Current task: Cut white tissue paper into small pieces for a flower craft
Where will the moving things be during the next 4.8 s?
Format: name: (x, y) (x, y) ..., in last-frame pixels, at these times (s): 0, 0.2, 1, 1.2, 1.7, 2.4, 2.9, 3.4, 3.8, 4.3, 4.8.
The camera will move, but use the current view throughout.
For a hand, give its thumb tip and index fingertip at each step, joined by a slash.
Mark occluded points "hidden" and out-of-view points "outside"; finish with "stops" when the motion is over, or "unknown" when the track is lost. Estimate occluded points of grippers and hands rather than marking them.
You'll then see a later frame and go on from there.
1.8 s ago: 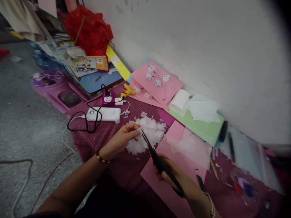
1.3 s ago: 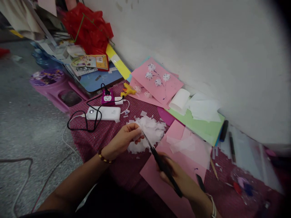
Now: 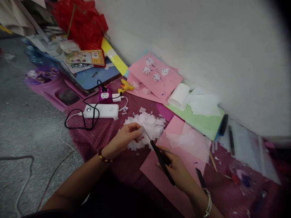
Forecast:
black scissors: (160, 157) (160, 157) (164, 155) (164, 156) (175, 164) (167, 168) (160, 163) (157, 160) (160, 160) (184, 196) (186, 195)
left hand: (144, 133)/(140, 135) (141, 133)/(136, 135) (134, 126)/(135, 119) (143, 139)/(148, 124) (134, 123)/(134, 124) (143, 123)/(139, 124) (145, 134)/(146, 125) (142, 133)/(145, 125) (144, 136)/(150, 127) (171, 133)/(171, 135) (181, 141)/(180, 141)
right hand: (154, 161)/(151, 148) (154, 162)/(151, 149) (171, 161)/(156, 155) (176, 165)/(153, 157) (184, 172)/(165, 160) (171, 180)/(158, 168) (160, 173)/(153, 163) (159, 168)/(153, 167) (170, 171)/(148, 162) outside/(171, 191) outside/(173, 194)

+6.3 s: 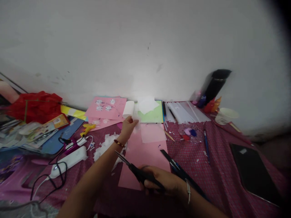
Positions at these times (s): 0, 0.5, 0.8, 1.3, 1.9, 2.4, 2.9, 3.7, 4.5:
black scissors: (138, 173) (138, 172) (138, 171) (182, 139) (178, 140) stops
blue and black utility knife: (180, 170) (180, 170) (180, 170) (180, 170) (180, 170) (180, 170) (188, 158) (128, 145) (129, 153)
white tissue strip: (135, 119) (137, 117) (136, 121) (131, 139) (140, 146) (130, 162) (116, 144) (123, 147) (116, 144)
left hand: (139, 120)/(136, 121) (142, 120)/(141, 120) (138, 114)/(138, 117) (131, 135)/(133, 132) (137, 150)/(142, 137) (131, 156)/(131, 158) (112, 148)/(113, 150) (121, 148)/(122, 153) (113, 142)/(113, 145)
right hand: (145, 186)/(135, 178) (142, 186)/(134, 180) (144, 184)/(135, 180) (182, 144)/(178, 136) (155, 148)/(154, 141) (152, 159)/(150, 150) (184, 168)/(183, 161) (125, 147)/(124, 147) (123, 144)/(127, 138)

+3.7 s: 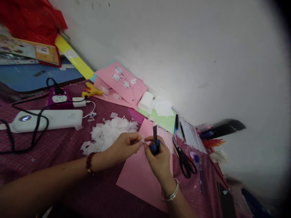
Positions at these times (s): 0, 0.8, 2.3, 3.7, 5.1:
blue and black utility knife: (155, 144) (156, 154) (152, 172) (148, 176) (148, 176)
white tissue strip: (143, 141) (138, 135) (133, 132) (128, 142) (128, 142)
left hand: (144, 143)/(140, 148) (142, 132)/(134, 134) (138, 139)/(135, 135) (130, 153)/(122, 149) (127, 151)/(122, 148)
right hand: (147, 144)/(147, 143) (152, 141)/(151, 133) (147, 151)/(132, 161) (140, 156)/(130, 170) (140, 156)/(130, 170)

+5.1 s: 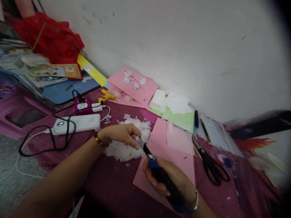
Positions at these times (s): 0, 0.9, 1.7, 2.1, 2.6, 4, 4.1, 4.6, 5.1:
blue and black utility knife: (163, 178) (160, 165) (164, 159) (165, 159) (164, 160) (165, 173) stops
white tissue strip: (140, 142) (145, 147) (151, 143) (153, 145) (152, 148) (141, 128) stops
left hand: (140, 151)/(135, 148) (150, 126)/(154, 135) (151, 145)/(141, 148) (153, 146)/(146, 149) (152, 152)/(146, 148) (147, 127)/(139, 130) stops
right hand: (154, 156)/(144, 170) (149, 151)/(152, 149) (155, 145)/(159, 142) (157, 144)/(160, 142) (153, 147)/(158, 145) (159, 150)/(147, 157) (159, 151)/(147, 158) stops

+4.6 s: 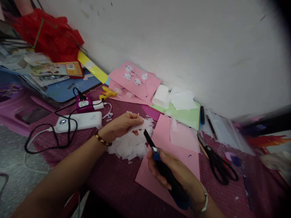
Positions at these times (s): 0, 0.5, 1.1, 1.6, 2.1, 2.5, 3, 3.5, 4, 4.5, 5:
blue and black utility knife: (166, 172) (167, 172) (167, 171) (166, 173) (166, 176) (164, 177) (165, 177) (165, 168) (165, 162) (165, 163) (168, 161)
white tissue strip: (141, 125) (141, 126) (142, 129) (144, 135) (141, 141) (140, 144) (141, 146) (143, 132) (152, 139) (151, 137) (153, 138)
left hand: (147, 122)/(140, 126) (147, 123)/(141, 126) (148, 128)/(142, 129) (147, 145)/(142, 143) (141, 149)/(131, 145) (140, 152)/(132, 149) (142, 154)/(136, 152) (145, 135)/(151, 117) (147, 148)/(160, 130) (147, 140)/(158, 127) (151, 141)/(146, 141)
right hand: (159, 152)/(149, 159) (159, 151)/(149, 158) (160, 150)/(149, 157) (158, 151)/(148, 159) (156, 155)/(147, 165) (154, 158)/(146, 168) (155, 157)/(147, 167) (154, 152)/(150, 152) (157, 148)/(155, 142) (157, 148)/(153, 142) (161, 147)/(156, 138)

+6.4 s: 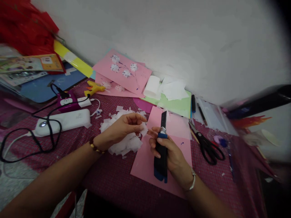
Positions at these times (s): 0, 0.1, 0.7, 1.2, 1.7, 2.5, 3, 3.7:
blue and black utility knife: (161, 152) (161, 152) (162, 150) (160, 153) (161, 153) (160, 153) (160, 153) (160, 166)
white tissue strip: (145, 129) (145, 129) (143, 127) (147, 131) (144, 129) (145, 127) (145, 127) (134, 116)
left hand: (146, 129)/(146, 122) (145, 128)/(145, 121) (144, 132)/(148, 120) (148, 129)/(148, 126) (146, 128)/(145, 124) (147, 129)/(144, 125) (148, 131)/(143, 129) (137, 111)/(131, 117)
right hand: (156, 140)/(153, 131) (157, 139)/(154, 131) (153, 142)/(153, 133) (149, 146)/(144, 136) (152, 143)/(147, 130) (150, 144)/(146, 131) (151, 144)/(146, 131) (155, 143)/(139, 149)

